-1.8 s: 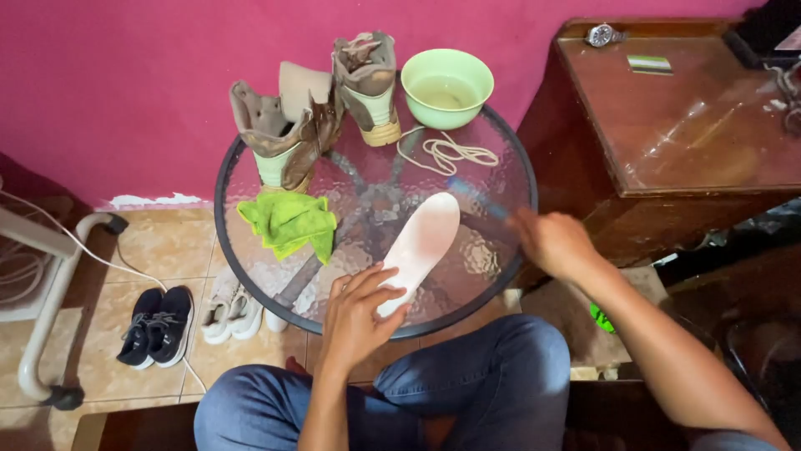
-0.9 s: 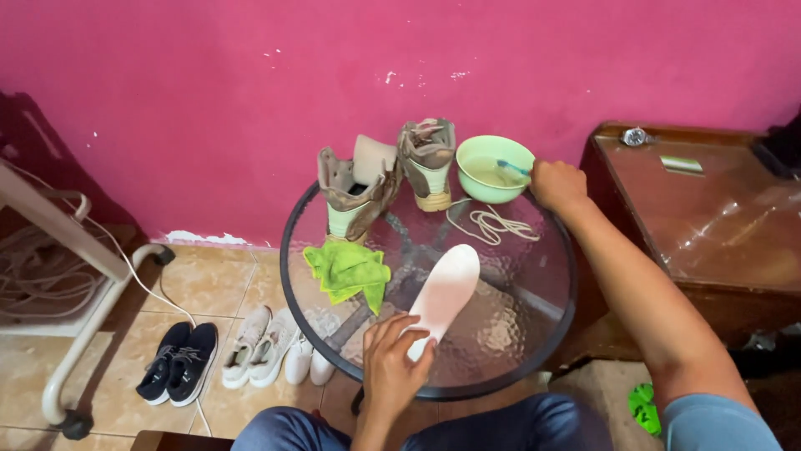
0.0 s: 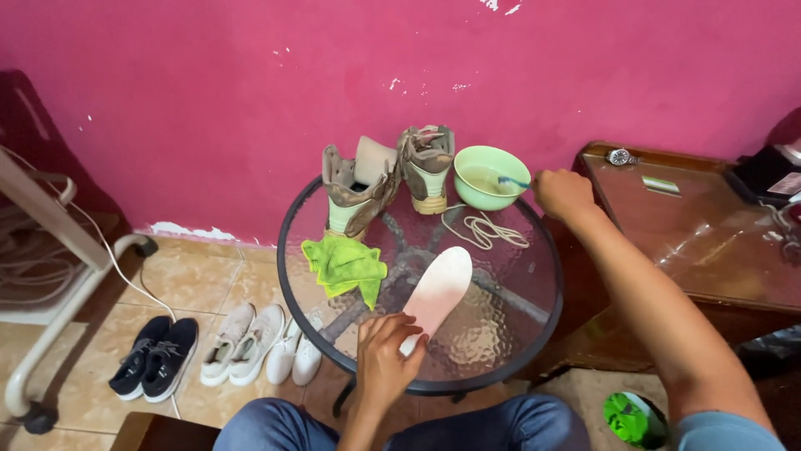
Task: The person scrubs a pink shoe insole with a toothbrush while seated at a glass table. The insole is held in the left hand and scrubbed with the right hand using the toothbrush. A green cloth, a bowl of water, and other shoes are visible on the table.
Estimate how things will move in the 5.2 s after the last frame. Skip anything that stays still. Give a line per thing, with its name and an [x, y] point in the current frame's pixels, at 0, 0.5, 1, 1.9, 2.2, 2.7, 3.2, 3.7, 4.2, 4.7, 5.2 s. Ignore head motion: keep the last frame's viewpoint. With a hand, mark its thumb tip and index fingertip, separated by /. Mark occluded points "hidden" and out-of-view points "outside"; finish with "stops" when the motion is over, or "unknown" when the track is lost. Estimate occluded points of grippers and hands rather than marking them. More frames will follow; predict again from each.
pink shoe insole: [437, 297] [437, 296] [451, 302] [453, 284] [453, 284] [452, 283] [455, 287] [458, 287] [457, 289] [460, 290] [464, 295]
blue toothbrush: [517, 184] [548, 215] [495, 292] [477, 315] [474, 324] [481, 315] [494, 314] [451, 356] [463, 337] [471, 313] [474, 309]
left hand: [424, 336]/[421, 333] [424, 335]/[421, 333] [435, 354]/[426, 333] [430, 343]/[425, 346] [432, 346]/[424, 347] [429, 347]/[423, 348] [434, 347]/[423, 350] [434, 346]/[423, 352] [433, 345]/[421, 350] [432, 346]/[422, 351] [434, 354]/[426, 359]
right hand: [543, 187]/[543, 189] [570, 210]/[572, 215] [529, 316]/[530, 308] [497, 364]/[513, 372] [517, 363]/[510, 345] [518, 343]/[534, 346] [523, 340]/[533, 342] [493, 374]/[509, 380] [503, 363]/[513, 368] [511, 352]/[524, 358] [506, 333]/[517, 333]

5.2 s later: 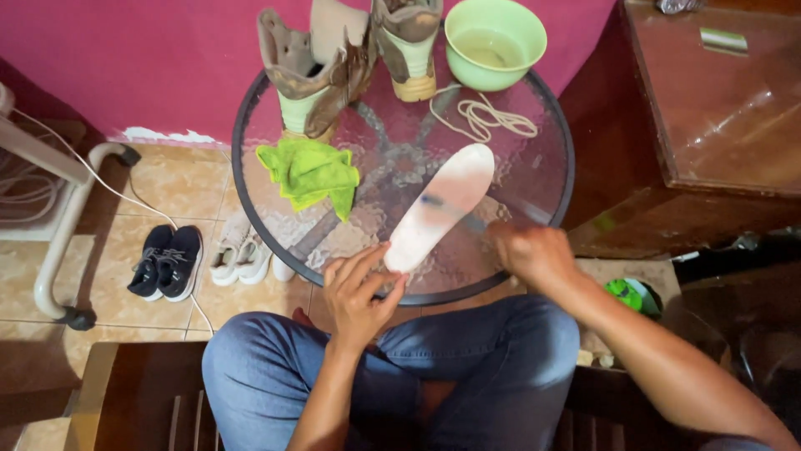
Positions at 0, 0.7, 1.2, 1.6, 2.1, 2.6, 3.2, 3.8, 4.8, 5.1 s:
blue toothbrush: [461, 217] [428, 244] [449, 233] [428, 260] [450, 232] [478, 193] [492, 183] [482, 182] [480, 199] [484, 180]
right hand: [494, 242]/[508, 241] [474, 292]/[472, 285] [487, 276]/[484, 258] [480, 290]/[476, 279] [493, 266]/[487, 256] [511, 225]/[499, 206] [532, 224]/[515, 187] [521, 223]/[497, 193] [502, 231]/[495, 217] [517, 223]/[497, 188]

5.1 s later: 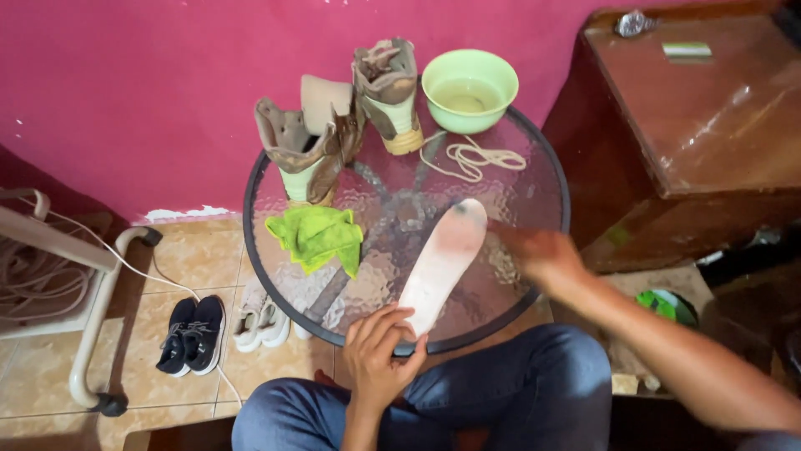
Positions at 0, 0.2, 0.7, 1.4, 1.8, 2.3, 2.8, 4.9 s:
blue toothbrush: [482, 220] [475, 230] [466, 253] [498, 216] [484, 252] [482, 255] [482, 263] [484, 234]
left hand: [421, 332]/[411, 344] [422, 330]/[410, 343] [423, 333]/[411, 345] [422, 328]/[411, 340] [423, 329]/[413, 342] [424, 329]/[412, 339] [425, 330]/[414, 340] [426, 334]/[432, 327]
right hand: [522, 257]/[495, 227] [524, 254]/[492, 233] [522, 284]/[484, 259] [545, 252]/[515, 224] [525, 283]/[516, 280] [530, 279]/[506, 268] [535, 282]/[502, 272] [530, 273]/[506, 256]

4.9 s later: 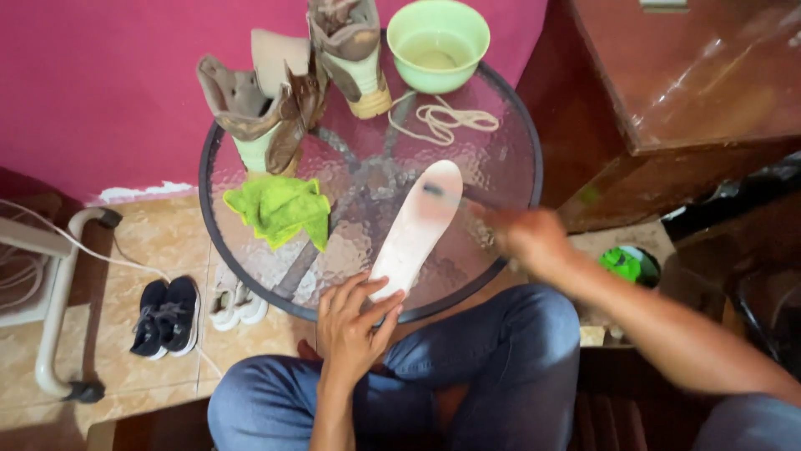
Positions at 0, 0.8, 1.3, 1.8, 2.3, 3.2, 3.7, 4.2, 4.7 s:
blue toothbrush: [457, 202] [435, 238] [427, 240] [450, 202] [456, 219] [467, 208] [464, 204] [464, 207] [470, 212]
left hand: [398, 305]/[404, 298] [401, 316]/[401, 316] [402, 317]/[401, 317] [401, 316]/[398, 316] stops
right hand: [503, 239]/[479, 223] [501, 248]/[477, 247] [488, 259]/[490, 264] [499, 243]/[474, 223] [501, 247]/[468, 235] [519, 232]/[485, 208] [511, 232]/[481, 215] [512, 231]/[486, 215] [522, 243]/[493, 216]

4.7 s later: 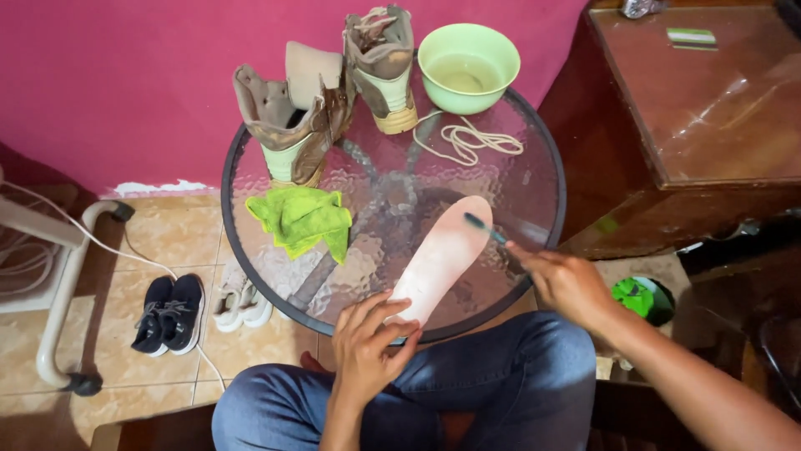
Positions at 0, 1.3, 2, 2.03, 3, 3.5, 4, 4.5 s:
blue toothbrush: [491, 232] [492, 255] [478, 278] [485, 260] [448, 318] [450, 266] [465, 241] [458, 256]
right hand: [543, 267]/[515, 238] [544, 278]/[515, 264] [522, 295]/[506, 297] [529, 285]/[508, 282] [510, 325]/[506, 328] [492, 326]/[495, 295] [503, 285]/[505, 287] [506, 293]/[476, 275]

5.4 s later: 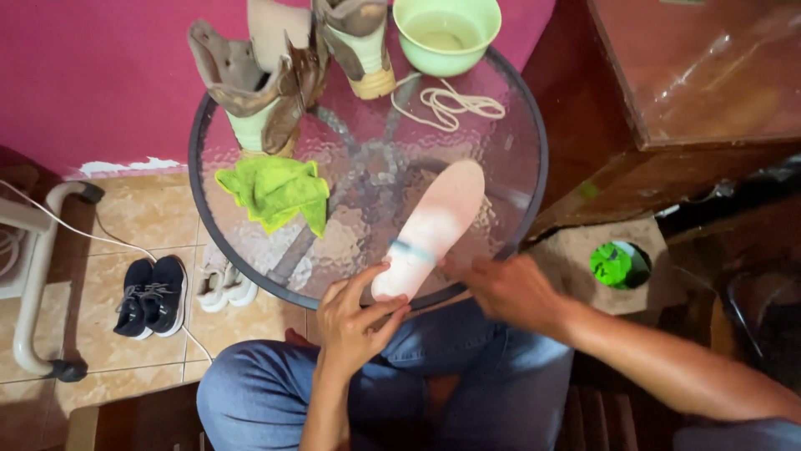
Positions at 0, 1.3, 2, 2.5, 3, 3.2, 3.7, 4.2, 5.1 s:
blue toothbrush: [422, 254] [415, 259] [442, 243] [464, 209] [421, 275] [411, 290] [455, 231] [448, 234] [470, 229]
left hand: [409, 304]/[406, 301] [406, 303]/[401, 304] [406, 303]/[401, 302] [406, 301]/[399, 302] [404, 298]/[399, 301] [404, 299]/[399, 301] [404, 298]/[399, 300] [405, 301]/[384, 304] [402, 298]/[385, 305]
right hand: [480, 275]/[448, 253] [468, 286]/[451, 269] [479, 268]/[460, 258] [495, 252]/[492, 252] [473, 287]/[454, 282] [472, 293]/[454, 291] [490, 262]/[487, 264] [495, 271]/[486, 272] [510, 257]/[494, 254]

